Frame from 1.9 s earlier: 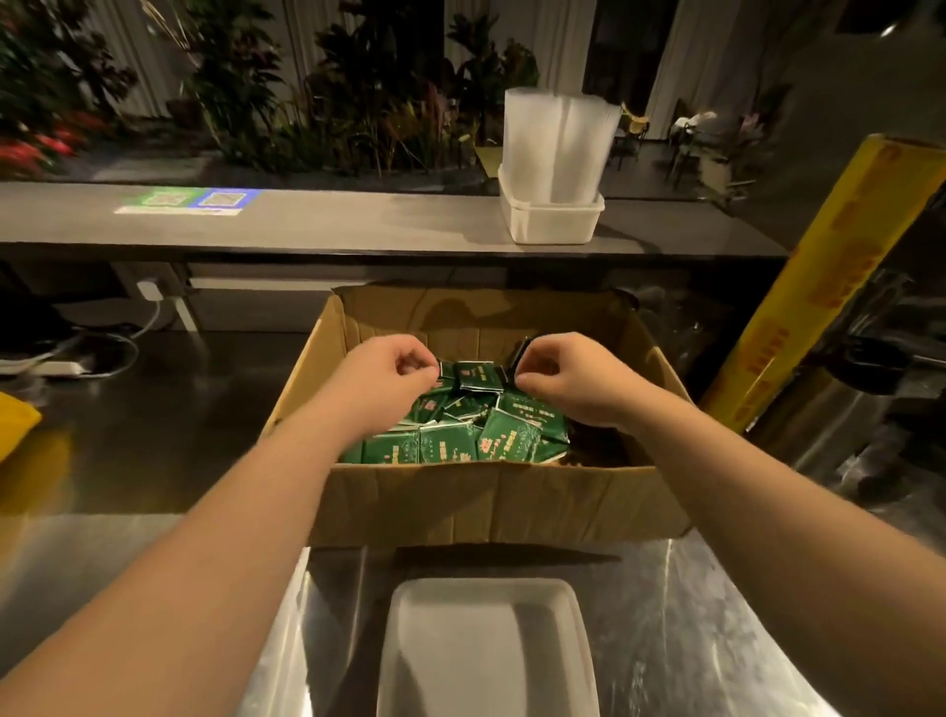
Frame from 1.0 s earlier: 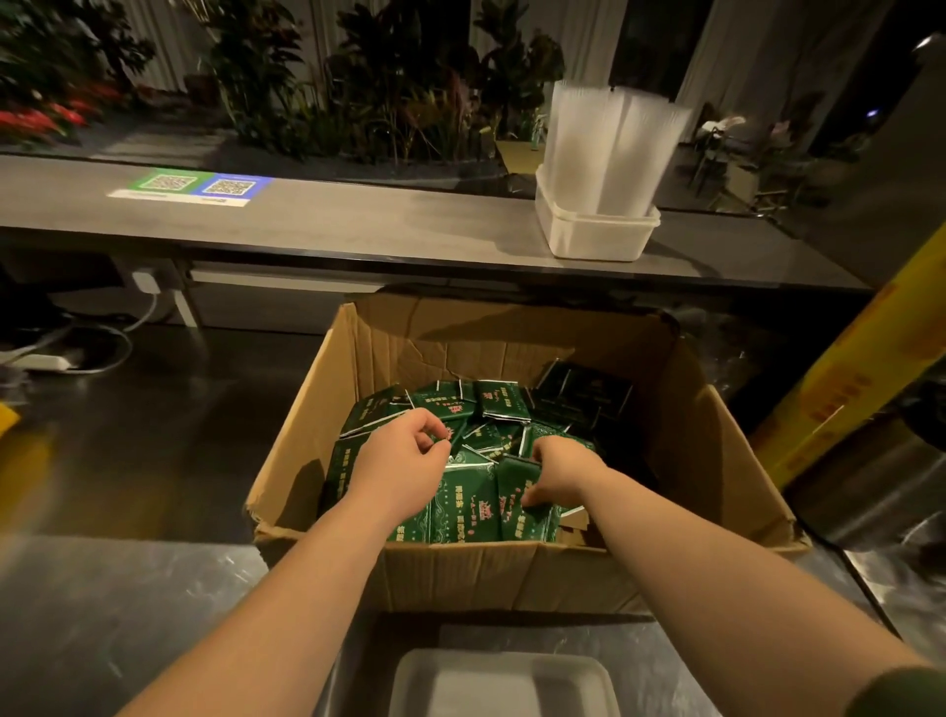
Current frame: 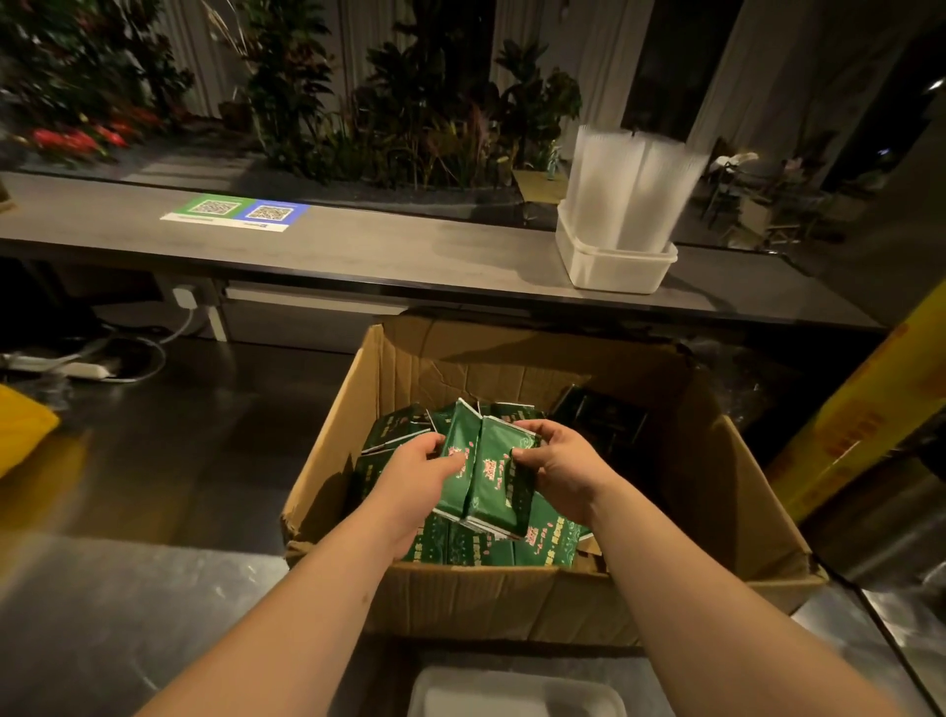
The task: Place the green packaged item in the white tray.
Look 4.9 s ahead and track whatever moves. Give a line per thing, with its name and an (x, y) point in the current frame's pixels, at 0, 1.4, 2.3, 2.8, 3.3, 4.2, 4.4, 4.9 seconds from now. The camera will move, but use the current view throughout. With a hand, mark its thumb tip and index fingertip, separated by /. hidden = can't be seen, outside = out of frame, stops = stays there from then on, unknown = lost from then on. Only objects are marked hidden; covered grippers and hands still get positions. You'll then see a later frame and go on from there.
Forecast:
stack of green packets: (486, 470) (406, 462) (393, 452) (375, 445) (377, 454) (358, 450) (371, 457) (368, 457)
left hand: (461, 453)/(476, 451) (388, 402)/(429, 428) (389, 408)/(414, 419) (379, 404)/(403, 416) (380, 412)/(415, 417) (364, 419)/(390, 420) (383, 412)/(422, 421) (367, 416)/(396, 422)
right hand: (510, 458)/(505, 432) (544, 470)/(538, 460) (484, 461)/(491, 437) (500, 448)/(501, 444) (389, 422)/(399, 413) (490, 405)/(490, 397) (439, 406)/(444, 396) (428, 499)/(451, 484)

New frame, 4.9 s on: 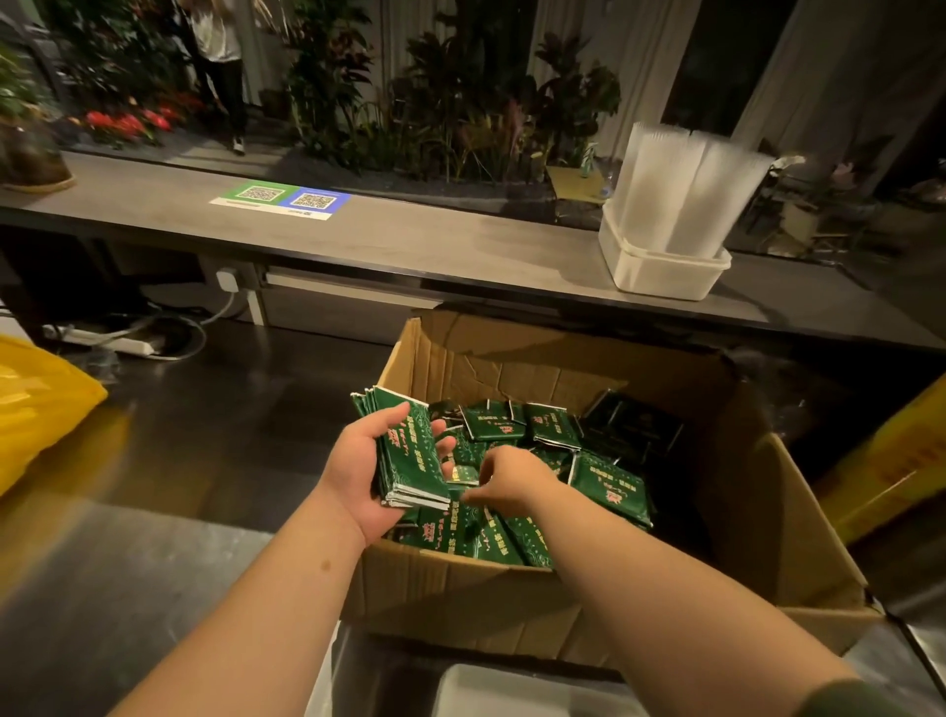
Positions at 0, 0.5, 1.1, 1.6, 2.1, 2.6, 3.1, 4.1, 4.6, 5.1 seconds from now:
stack of green packets: (406, 451) (403, 451) (427, 453) (422, 453) (420, 456) (421, 463) (421, 463) (421, 447) (422, 446) (413, 447)
left hand: (408, 411)/(435, 418) (404, 410)/(432, 419) (424, 411)/(456, 422) (422, 410)/(449, 423) (420, 411)/(450, 424) (440, 413)/(472, 436) (438, 425)/(454, 435) (425, 408)/(455, 420) (424, 415)/(441, 418) (418, 414)/(432, 416)
right hand: (460, 497)/(483, 483) (517, 461)/(519, 444) (449, 422)/(461, 410) (534, 520)/(559, 507) (536, 518)/(546, 511) (509, 441)/(510, 422) (480, 441)/(493, 439) (440, 442)/(456, 446) (508, 520)/(521, 465) (545, 449)/(542, 427)

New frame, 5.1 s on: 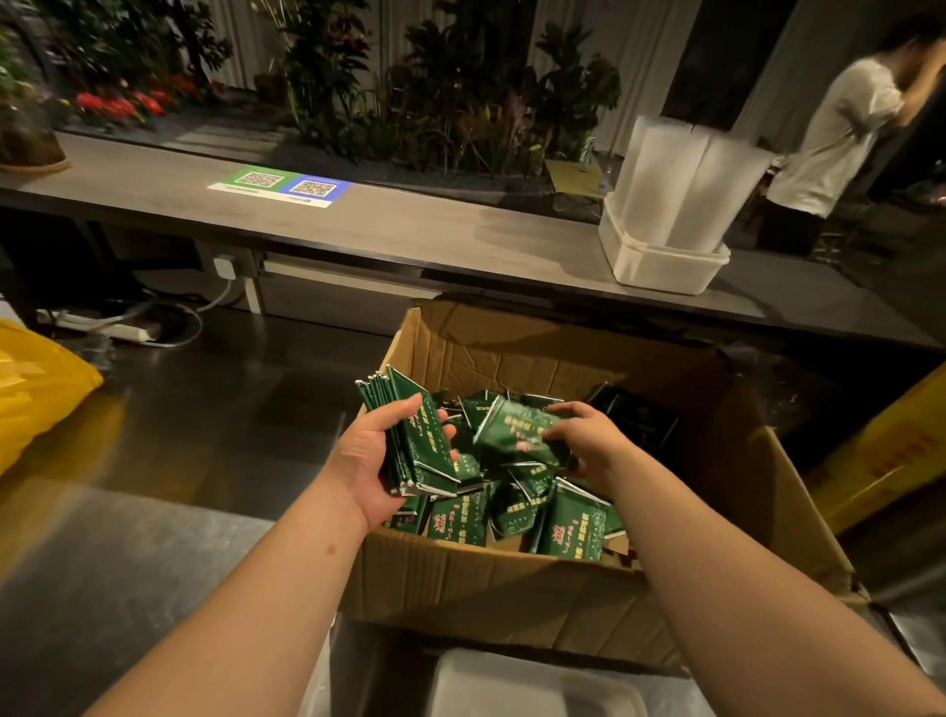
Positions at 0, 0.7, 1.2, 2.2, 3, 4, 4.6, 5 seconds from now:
stack of green packets: (414, 435) (428, 436) (423, 438) (447, 440) (472, 671) (444, 690) (443, 696) (434, 694)
left hand: (420, 402)/(433, 404) (431, 409)/(454, 417) (430, 398)/(454, 411) (451, 405)/(478, 414) outside outside/(412, 658) (445, 708)/(416, 700) outside/(425, 682)
right hand: (543, 439)/(541, 417) (506, 403)/(517, 424) (568, 506)/(567, 484) (462, 405)/(490, 397) outside outside outside outside/(454, 716)

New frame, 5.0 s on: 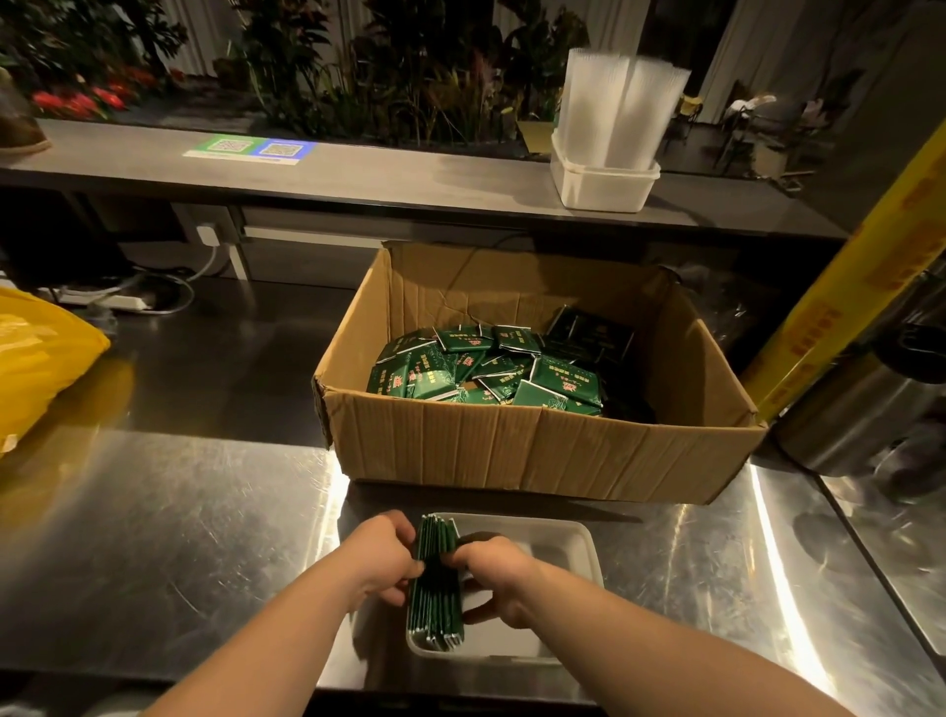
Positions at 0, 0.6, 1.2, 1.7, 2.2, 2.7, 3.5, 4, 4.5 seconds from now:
stack of green packets: (436, 585) (447, 584) (441, 588) (444, 586) (443, 548) stops
left hand: (414, 568)/(416, 541) (423, 603)/(413, 565) (433, 563)/(415, 555) (435, 551)/(418, 537) (487, 426)/(477, 436) (487, 349)/(482, 356) (465, 341)/(483, 343) (464, 333)/(468, 340) (479, 343)/(498, 333)
right hand: (449, 560)/(440, 558) (460, 545)/(460, 556) (453, 575)/(457, 565) (464, 551)/(463, 553) (478, 434)/(485, 444) (529, 409)/(521, 369) (523, 359)/(523, 353) (519, 372)/(522, 366) (540, 298)/(537, 303)

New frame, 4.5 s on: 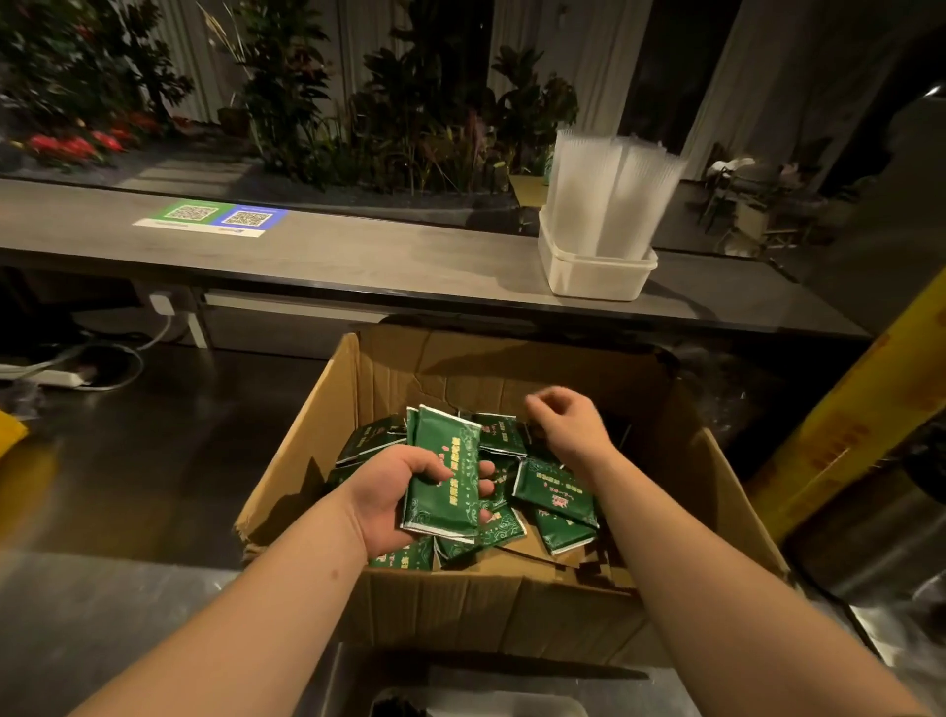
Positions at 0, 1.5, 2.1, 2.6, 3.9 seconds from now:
stack of green packets: (443, 473) (412, 485) (391, 465) (369, 473) (357, 474)
left hand: (448, 477)/(474, 454) (420, 463)/(442, 460) (400, 450)/(421, 441) (370, 460)/(402, 445) (350, 433)/(390, 441)
right hand: (525, 402)/(522, 406) (544, 514)/(566, 507) (417, 423)/(434, 453) (496, 490)/(501, 509) (481, 526)/(478, 489)

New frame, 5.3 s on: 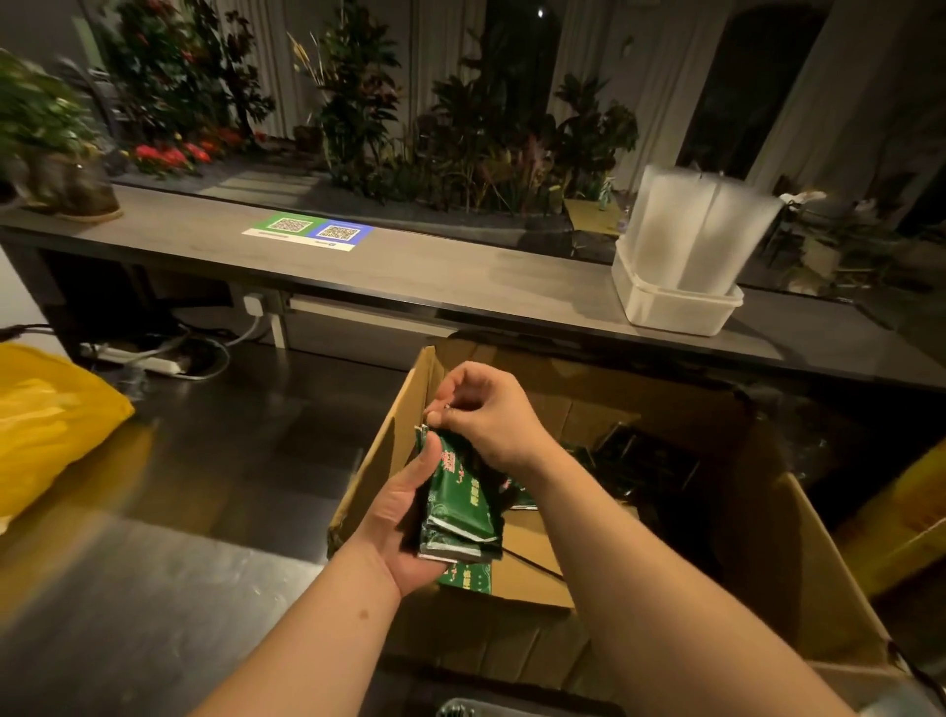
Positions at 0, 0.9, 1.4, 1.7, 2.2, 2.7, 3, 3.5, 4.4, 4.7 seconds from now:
stack of green packets: (457, 497) (401, 459) (419, 459) (407, 461) (405, 460) (408, 458) (445, 462) (548, 680) outside outside
left hand: (459, 445)/(490, 450) (398, 430)/(419, 427) (417, 433)/(441, 434) (405, 429)/(422, 431) (397, 424)/(427, 431) (405, 423)/(430, 429) (446, 428)/(466, 428) (592, 654)/(540, 587) outside outside/(492, 704)
right hand: (430, 420)/(439, 404) (504, 524)/(505, 533) (453, 428)/(444, 433) (430, 410)/(438, 431) (466, 504)/(482, 512) (531, 451)/(511, 442) (491, 481)/(475, 434) (575, 707)/(584, 653) outside outside

